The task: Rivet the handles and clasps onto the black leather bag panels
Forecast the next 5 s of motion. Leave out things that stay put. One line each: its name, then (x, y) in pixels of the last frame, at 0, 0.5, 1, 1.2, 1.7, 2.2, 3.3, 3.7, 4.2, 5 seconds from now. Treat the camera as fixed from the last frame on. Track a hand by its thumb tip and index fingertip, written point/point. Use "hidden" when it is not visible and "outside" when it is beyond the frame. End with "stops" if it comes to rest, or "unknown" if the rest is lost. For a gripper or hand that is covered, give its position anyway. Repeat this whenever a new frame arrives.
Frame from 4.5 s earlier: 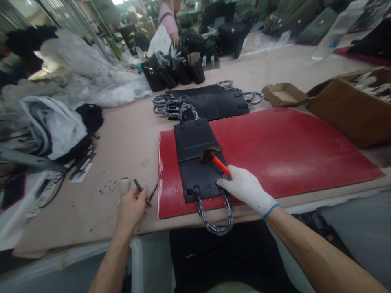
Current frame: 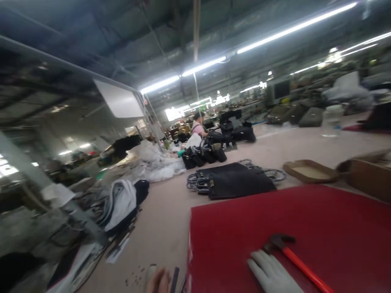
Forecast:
black leather bag panel with handles and metal clasp: (235, 179) (235, 179) (237, 183) (235, 181) (219, 237) (233, 249) (231, 246) stops
punch tool wrapped in white tape: (151, 273) (151, 273) (151, 273) (151, 273) (151, 273) (151, 273) (145, 281) (180, 282) outside outside

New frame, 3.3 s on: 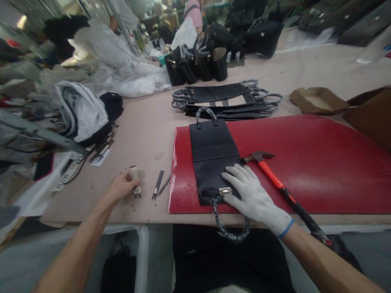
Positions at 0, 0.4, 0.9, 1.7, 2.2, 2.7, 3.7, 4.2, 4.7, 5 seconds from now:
claw hammer with orange and black handle: (271, 174) (271, 174) (271, 174) (271, 174) (271, 174) (271, 174) (275, 181) (240, 196) (262, 182) (287, 170)
punch tool wrapped in white tape: (134, 177) (167, 181) (180, 192) (191, 196) (192, 200) (194, 194) (206, 188) stops
left hand: (141, 180)/(134, 183) (177, 184)/(177, 178) (190, 193)/(188, 187) (201, 196)/(198, 190) (200, 198)/(198, 193) (200, 195)/(200, 189) (207, 193)/(209, 190) (206, 193)/(209, 190) (206, 193)/(210, 188) (206, 193)/(208, 187)
right hand: (227, 193)/(222, 176) (226, 192)/(221, 175) (225, 191)/(222, 175) (226, 191)/(221, 175) (226, 191)/(221, 175) (226, 191)/(222, 175) (275, 198)/(273, 194) (271, 205)/(269, 210) (269, 199)/(273, 208) (292, 181)/(292, 182)

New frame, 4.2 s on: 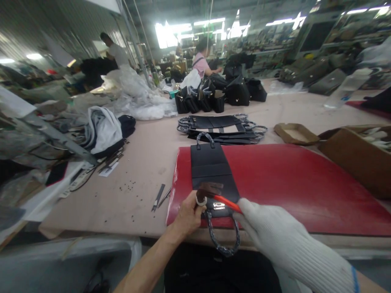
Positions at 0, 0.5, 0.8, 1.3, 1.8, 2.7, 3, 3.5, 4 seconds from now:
claw hammer with orange and black handle: (228, 203) (247, 195) (272, 190) (273, 195) stops
punch tool wrapped in white tape: (201, 199) (201, 198) (199, 200) (187, 199) (176, 188) (211, 200) (209, 199) (209, 197) (212, 196)
left hand: (202, 206)/(205, 202) (202, 205)/(205, 201) (202, 205)/(203, 199) (196, 204)/(198, 200) (186, 191)/(186, 189) (221, 204)/(218, 198) (219, 203)/(216, 197) (219, 201)/(216, 196) (221, 202)/(219, 197)
right hand: (248, 207)/(248, 213) (250, 206)/(255, 216) (276, 199)/(277, 200) (240, 209)/(233, 196) (236, 211)/(232, 196) (234, 216)/(235, 194) stops

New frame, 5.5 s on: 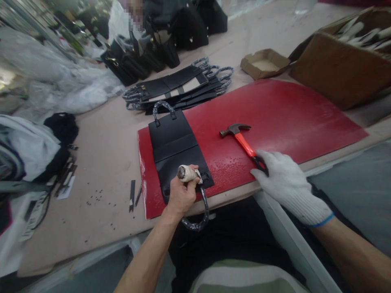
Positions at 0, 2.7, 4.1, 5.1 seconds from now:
punch tool wrapped in white tape: (189, 173) (129, 175) (109, 198) (109, 198)
left hand: (196, 177)/(198, 169) (142, 167)/(152, 166) (168, 194)/(175, 193) (166, 200)/(176, 195)
right hand: (254, 168)/(257, 153) (214, 179)/(200, 165) (192, 181)/(191, 182) (209, 189)/(193, 192)

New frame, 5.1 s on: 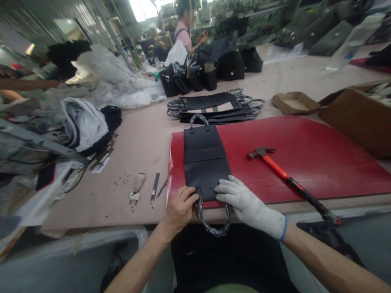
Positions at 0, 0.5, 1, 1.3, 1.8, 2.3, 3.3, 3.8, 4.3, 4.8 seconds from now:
flat dark metal pronged punch: (155, 186) (155, 186) (155, 186) (153, 182) (159, 178) (194, 173) (209, 174) (215, 171) (217, 174) (219, 175)
left hand: (190, 198)/(200, 196) (194, 199)/(204, 196) (159, 186)/(162, 184) (156, 185)/(151, 188) (159, 184)/(155, 186) (190, 177)/(188, 179) (202, 184)/(196, 184) (205, 185)/(201, 181) (208, 187)/(208, 184) (209, 187)/(209, 184)
right hand: (230, 199)/(215, 198) (230, 202)/(218, 192) (221, 192)/(216, 181) (221, 192)/(216, 182) (222, 194)/(217, 183) stops

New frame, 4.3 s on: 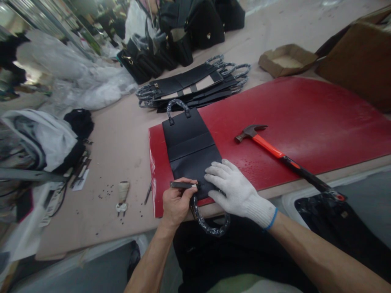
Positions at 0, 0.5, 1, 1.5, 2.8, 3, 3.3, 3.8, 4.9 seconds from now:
claw hammer with orange and black handle: (267, 146) (267, 146) (267, 146) (263, 151) (223, 154) stops
flat dark metal pronged punch: (182, 186) (185, 187) (183, 190) (185, 193) (185, 198) (189, 199) (182, 196) (185, 185) (195, 189)
left hand: (194, 186)/(193, 182) (195, 186)/(195, 182) (195, 185)/(195, 183) (197, 186)/(197, 184) (199, 186)/(200, 183) (199, 190)/(203, 187) (196, 191)/(198, 187) (196, 185)/(197, 182) (202, 185)/(204, 182)
right hand: (212, 190)/(204, 178) (212, 190)/(204, 178) (277, 167)/(279, 155) (269, 173)/(268, 168) (227, 168)/(234, 171) (222, 170)/(228, 169) (222, 170)/(230, 170) (222, 170)/(230, 170) (224, 164)/(233, 173)

